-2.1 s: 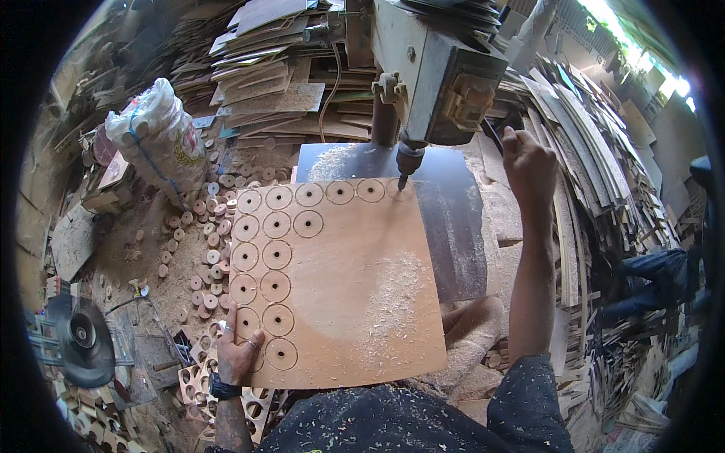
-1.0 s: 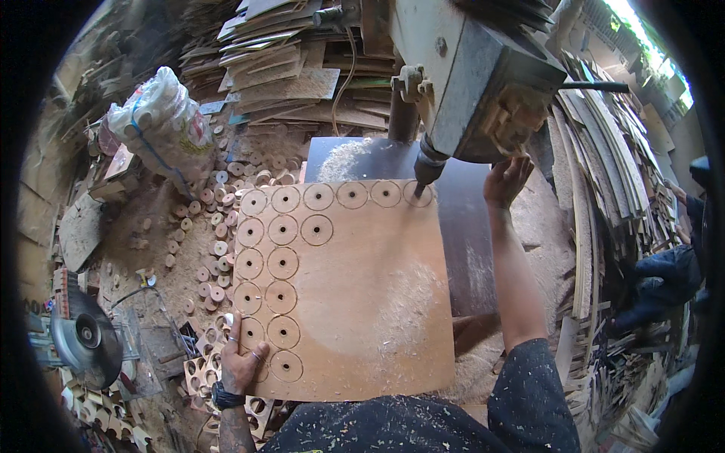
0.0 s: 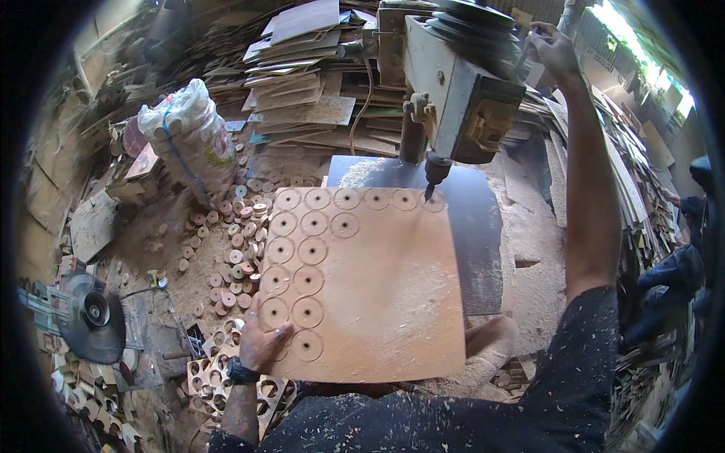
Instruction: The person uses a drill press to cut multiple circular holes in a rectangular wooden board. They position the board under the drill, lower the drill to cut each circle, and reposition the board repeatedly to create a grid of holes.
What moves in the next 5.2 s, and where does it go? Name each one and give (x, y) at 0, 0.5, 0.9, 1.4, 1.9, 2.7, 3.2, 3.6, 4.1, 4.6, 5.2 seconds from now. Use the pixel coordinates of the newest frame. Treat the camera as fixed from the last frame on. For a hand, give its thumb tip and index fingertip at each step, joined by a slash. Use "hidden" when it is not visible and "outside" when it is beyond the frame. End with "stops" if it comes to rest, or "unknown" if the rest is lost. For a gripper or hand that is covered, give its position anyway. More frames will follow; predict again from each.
plywood board with circular cuts: (362, 280) (398, 257) (404, 255) (403, 255) (406, 256) (405, 256) (405, 256) (405, 255) (382, 259) stops
black drill press feed lever: (523, 57) (530, 57) (530, 58) (549, 101) (529, 155) (497, 183) (488, 179) (527, 161) (526, 58) (530, 63) (546, 149)
left hand: (291, 326)/(259, 291) (332, 320)/(298, 287) (340, 318)/(305, 286) (340, 316)/(306, 285) (338, 312)/(306, 286) (339, 312)/(306, 283) (338, 312)/(307, 283) (337, 309)/(310, 283) (307, 313)/(279, 287) (301, 309)/(275, 279) (301, 308)/(275, 277)
right hand: (527, 27)/(526, 20) (522, 31)/(521, 21) (527, 32)/(527, 21) (568, 90)/(570, 85) (534, 157)/(541, 182) (514, 174)/(514, 170) (499, 168)/(497, 165) (577, 151)/(553, 154) (533, 35)/(530, 25) (534, 35)/(533, 25) (570, 153)/(573, 156)

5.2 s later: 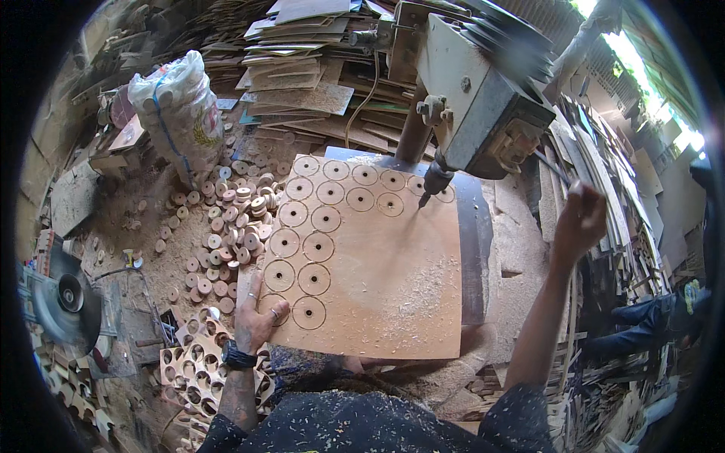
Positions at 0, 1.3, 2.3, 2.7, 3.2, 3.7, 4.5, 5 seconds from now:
plywood board with circular cuts: (367, 255) (366, 256) (363, 253) (340, 258) (342, 255) (338, 258) stops
black drill press feed lever: (555, 169) (491, 192) (546, 78) (546, 75) (558, 86) (537, 192) (503, 199) (493, 193)
left hand: (282, 304)/(256, 269) (297, 317)/(258, 270) (289, 311)/(254, 270) (271, 319)/(231, 279) (273, 318)/(236, 280) (274, 320)/(236, 281) stops
right hand: (579, 177)/(580, 180) (503, 180)/(507, 175) (566, 50)/(560, 45) (555, 50)/(554, 42) (575, 69)/(575, 63) (554, 174)/(558, 199) (517, 191)/(512, 190) (502, 182)/(499, 182)

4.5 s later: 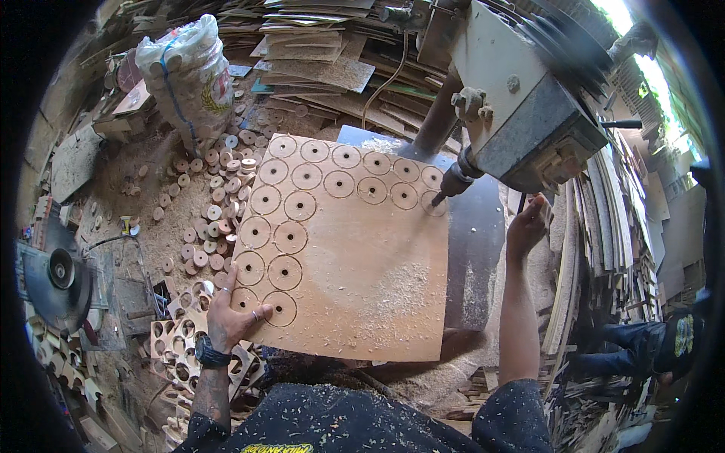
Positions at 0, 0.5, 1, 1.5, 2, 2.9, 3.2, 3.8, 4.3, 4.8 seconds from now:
black drill press feed lever: (522, 204) (512, 196) (561, 178) (591, 125) (589, 103) (571, 88) (567, 95) (560, 103) (580, 88) (582, 87)
left hand: (269, 309)/(232, 264) (269, 309)/(232, 264) (269, 306)/(232, 260) (260, 303)/(222, 257) (254, 294)/(224, 252) (262, 299)/(231, 250) (222, 197)/(219, 191) outside (208, 98)/(211, 97) (267, 315)/(270, 321)
right hand: (538, 198)/(531, 196) (524, 186)/(520, 185) (570, 183)/(569, 205) (594, 115)/(604, 125) (589, 75)/(596, 76) (573, 53)/(580, 58) (567, 56)/(581, 60) (563, 55)/(578, 66) (572, 52)/(588, 63) (582, 54)/(591, 50)

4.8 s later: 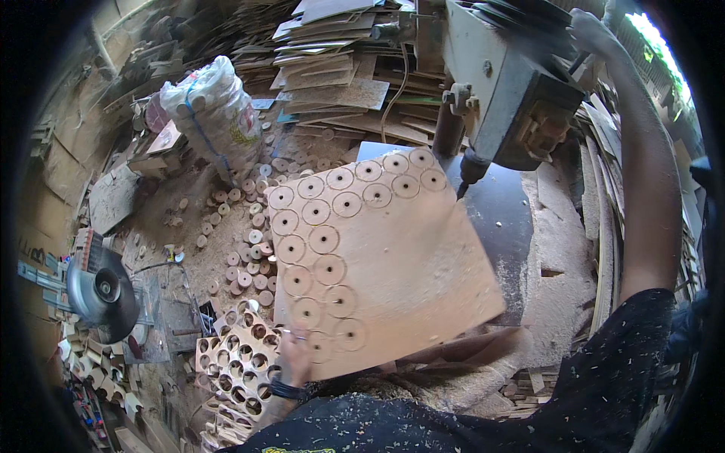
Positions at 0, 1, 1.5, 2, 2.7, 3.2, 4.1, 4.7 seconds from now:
plywood board with circular cuts: (379, 258) (424, 262) (456, 234) (464, 235) (449, 258) (462, 254) (459, 236) (453, 240)
left hand: (306, 322)/(310, 329) (348, 349)/(328, 293) (388, 317)/(388, 269) (397, 319)/(407, 280) (362, 341)/(384, 316) (378, 335)/(401, 307) (384, 312)/(404, 282) (433, 347)/(430, 314)

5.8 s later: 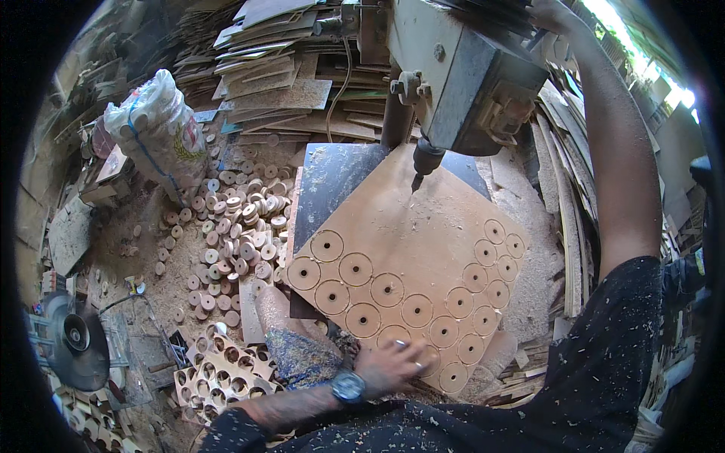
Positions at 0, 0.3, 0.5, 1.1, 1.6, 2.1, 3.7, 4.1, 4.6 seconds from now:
plywood board with circular cuts: (412, 263) (409, 265) (399, 260) (393, 235) (395, 230) (384, 241) (381, 280) (387, 278) (363, 261)
left hand: (412, 387)/(433, 352) (362, 353)/(365, 291) (370, 371)/(357, 315) (343, 331)/(329, 290) (333, 323)/(324, 295) (293, 301)/(266, 281) (295, 329)/(271, 293) (290, 300)/(269, 273) (259, 275)/(245, 250)
right hand: (533, 15)/(535, 16) (533, 17)/(536, 19) (533, 16)/(535, 19) (528, 16)/(531, 20) (522, 16)/(526, 21) (514, 9)/(518, 15) (528, 8)/(533, 15) (534, 12)/(540, 17) (535, 8)/(541, 14)

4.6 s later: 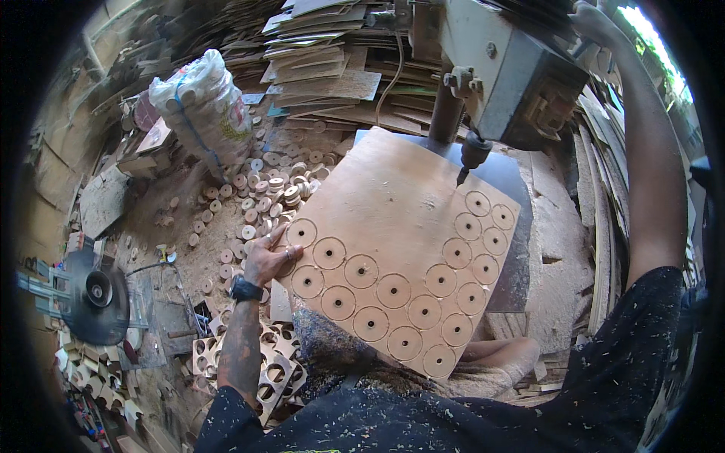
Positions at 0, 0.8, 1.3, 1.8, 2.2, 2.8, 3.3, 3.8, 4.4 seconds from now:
plywood board with circular cuts: (402, 246) (392, 254) (413, 260) (453, 267) stops
black drill press feed lever: (579, 50) (580, 44) (579, 47) (578, 45) (579, 44) (570, 137) (551, 158) (532, 170) (520, 164)
left hand: (299, 249)/(287, 224) (324, 334)/(322, 332) (328, 320)/(299, 283) (374, 322)/(347, 282) (379, 324)/(351, 284) (376, 319)/(349, 282) (375, 316)/(348, 282) (381, 325)/(347, 282) (383, 328)/(355, 283)
right hand: (575, 17)/(581, 23) (572, 13)/(578, 20) (570, 12)/(576, 18) (570, 16)/(578, 24) (572, 21)/(579, 30) (577, 145)/(583, 152) (566, 152)/(549, 185) (556, 164)/(555, 160) (538, 153)/(533, 150)

